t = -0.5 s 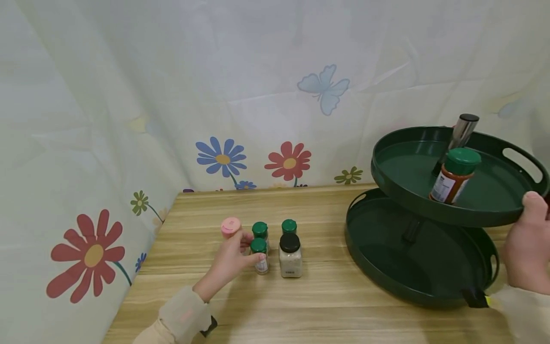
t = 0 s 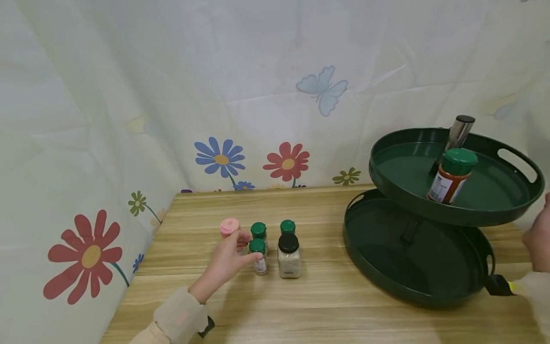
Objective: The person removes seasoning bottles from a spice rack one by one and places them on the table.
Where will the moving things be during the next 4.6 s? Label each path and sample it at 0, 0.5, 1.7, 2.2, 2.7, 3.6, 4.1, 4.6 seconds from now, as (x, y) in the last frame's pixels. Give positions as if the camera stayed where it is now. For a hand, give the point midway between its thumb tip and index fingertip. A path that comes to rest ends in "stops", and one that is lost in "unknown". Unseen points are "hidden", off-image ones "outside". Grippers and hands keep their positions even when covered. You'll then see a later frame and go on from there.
left hand: (262, 244) (262, 243) (272, 234) (289, 232) (302, 230) (331, 222) (344, 213) (360, 200)

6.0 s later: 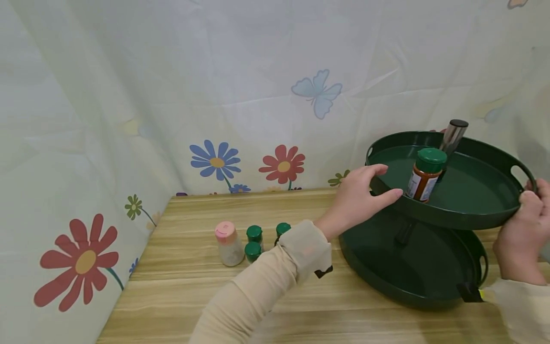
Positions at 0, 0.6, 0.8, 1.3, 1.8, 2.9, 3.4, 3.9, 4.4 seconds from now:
green-capped bottle of red seasoning: (425, 175) (425, 175) (425, 175) (426, 175) (426, 174) (420, 163) (410, 160) (382, 166) (358, 175)
left hand: (394, 179) (412, 176) (415, 176) (421, 180) (428, 183) (426, 167) (418, 164) (392, 167) (368, 175)

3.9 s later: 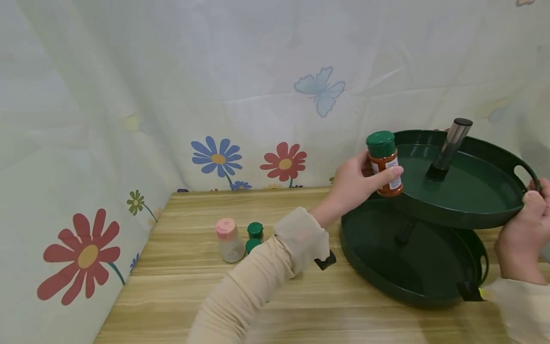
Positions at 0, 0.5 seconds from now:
green-capped bottle of red seasoning: (385, 164) (361, 173)
left hand: (395, 166) (370, 173)

